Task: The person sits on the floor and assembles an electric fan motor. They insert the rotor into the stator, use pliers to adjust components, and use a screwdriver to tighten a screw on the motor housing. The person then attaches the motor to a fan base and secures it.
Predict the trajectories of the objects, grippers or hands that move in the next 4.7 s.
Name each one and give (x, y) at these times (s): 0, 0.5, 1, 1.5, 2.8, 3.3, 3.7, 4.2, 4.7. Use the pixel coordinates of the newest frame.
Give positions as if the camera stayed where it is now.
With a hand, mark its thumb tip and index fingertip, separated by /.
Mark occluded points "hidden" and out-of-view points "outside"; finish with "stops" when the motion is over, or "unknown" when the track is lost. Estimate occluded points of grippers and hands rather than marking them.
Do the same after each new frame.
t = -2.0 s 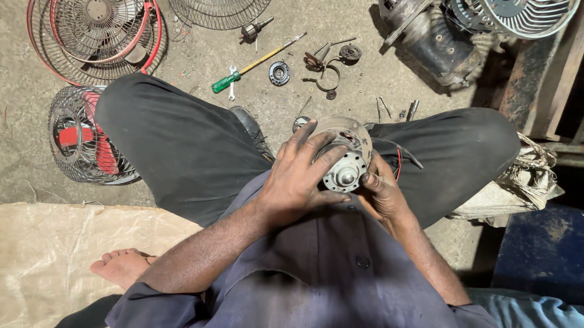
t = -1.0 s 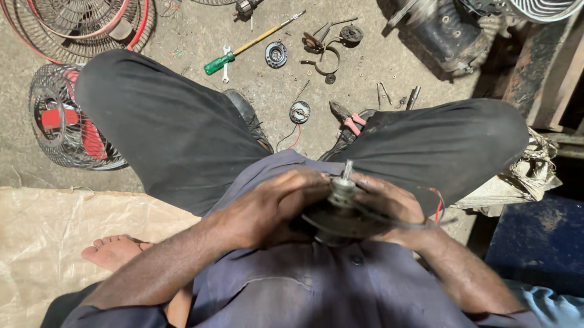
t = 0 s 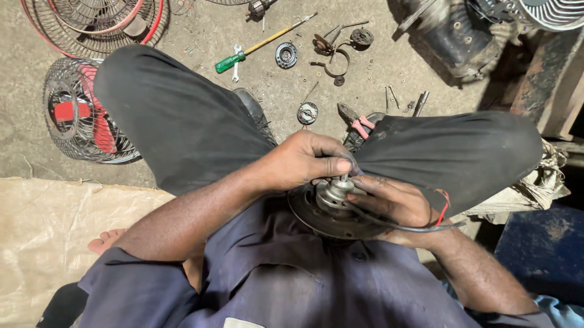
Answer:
fan motor with round mounting flange: (336, 206) (336, 202) (342, 192) (359, 188) (358, 128) (358, 148) (358, 133) (360, 126) (362, 124)
silver perforated motor end cap: hidden hidden hidden hidden (323, 126) (327, 147) (329, 132) (334, 134) (333, 135)
left hand: (346, 167)/(350, 169) (348, 165)/(349, 165) (340, 150)/(349, 145) (326, 221)/(351, 149) (352, 161)/(348, 103) (350, 175)/(352, 116) (354, 164)/(346, 106) (353, 159)/(344, 98) (347, 165)/(335, 102)
right hand: (369, 235)/(354, 190) (364, 232)/(352, 191) (362, 227)/(363, 180) (367, 224)/(383, 180) (487, 137)/(491, 112) (376, 177)/(381, 115) (382, 163)/(393, 102) (360, 154)/(379, 109) (367, 145)/(378, 113)

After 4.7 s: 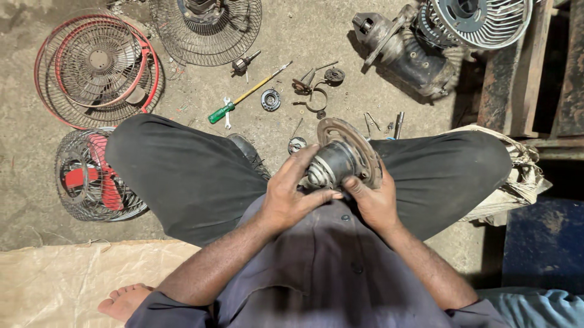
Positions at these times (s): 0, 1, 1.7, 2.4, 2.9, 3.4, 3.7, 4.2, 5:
fan motor with round mounting flange: (341, 159) (331, 156) (333, 157) (333, 156) (337, 143) (372, 188) (477, 108) (504, 113) (497, 119)
silver perforated motor end cap: (318, 173) (310, 168) (310, 167) (326, 173) (335, 171) (369, 217) hidden hidden hidden
left hand: (336, 198)/(314, 145) (331, 182)/(308, 143) (332, 186)/(308, 146) (331, 184)/(301, 120) (339, 189)/(294, 109) (347, 214)/(346, 170) (414, 137)/(459, 99) (439, 123)/(489, 116) (431, 128)/(474, 110)
right hand: (349, 178)/(355, 146) (342, 167)/(344, 144) (340, 169)/(348, 142) (351, 166)/(340, 141) (343, 195)/(391, 121) (387, 214)/(407, 166) (477, 148)/(507, 120) (503, 164)/(531, 129) (475, 138)/(502, 98)

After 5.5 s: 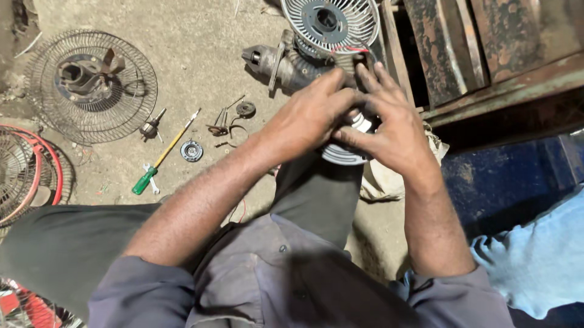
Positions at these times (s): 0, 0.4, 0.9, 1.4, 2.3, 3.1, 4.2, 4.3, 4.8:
fan motor with round mounting flange: (353, 130) (355, 136) (354, 141) (355, 148) (365, 142) (356, 104) (241, 186) (243, 204) (264, 226)
silver perforated motor end cap: hidden hidden hidden hidden hidden hidden (217, 200) (215, 215) (233, 236)
left hand: (349, 118)/(365, 98) (351, 117)/(350, 102) (355, 108)/(350, 94) (359, 104)/(356, 92) (402, 100)/(370, 71) (308, 227)/(285, 200) (244, 211)/(214, 171) (238, 229)/(214, 189) (253, 258)/(241, 209)
right hand: (343, 136)/(349, 93) (345, 137)/(353, 86) (346, 136)/(352, 83) (351, 130)/(354, 83) (363, 122)/(365, 76) (359, 115)/(370, 72) (273, 237)/(278, 154) (283, 253)/(268, 164) (304, 274)/(266, 172)

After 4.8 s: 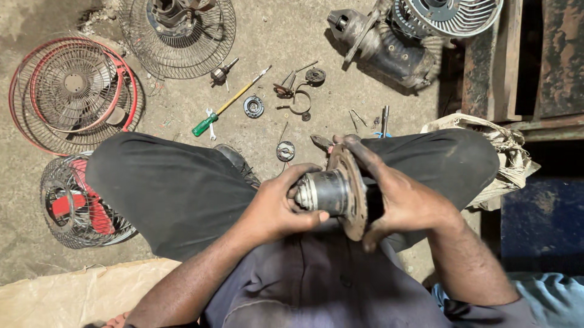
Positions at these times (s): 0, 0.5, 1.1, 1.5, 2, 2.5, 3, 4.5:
fan motor with round mounting flange: (338, 192) (330, 190) (327, 177) (324, 155) (322, 154) (321, 155) (347, 142) (331, 152)
silver perforated motor end cap: (306, 193) (303, 196) (305, 192) (302, 167) (302, 167) (300, 167) (285, 176) (295, 166)
left hand: (324, 219)/(316, 171) (323, 216)/(306, 173) (326, 208)/(299, 172) (327, 181)/(300, 144) (324, 180)/(300, 145) (322, 180)/(296, 146) (306, 187)/(284, 152) (305, 168)/(297, 155)
right hand: (367, 249)/(350, 140) (337, 236)/(357, 161) (337, 185)/(336, 155) (334, 157)/(336, 137) (334, 155)/(337, 136) (334, 155)/(337, 135) (356, 145)/(358, 134) (344, 148)/(337, 140)

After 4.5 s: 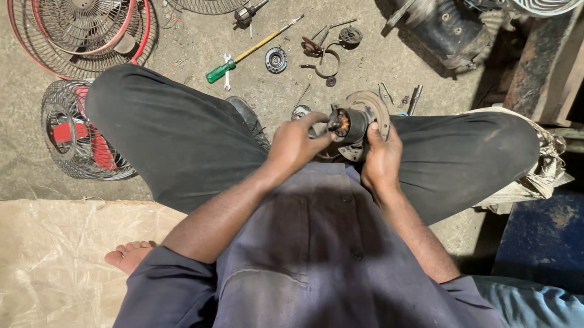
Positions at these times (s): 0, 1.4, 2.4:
silver perforated motor end cap: (318, 132) (297, 139) (305, 127)
left hand: (328, 136)/(322, 122) (297, 105)/(306, 118) (304, 137)/(309, 106)

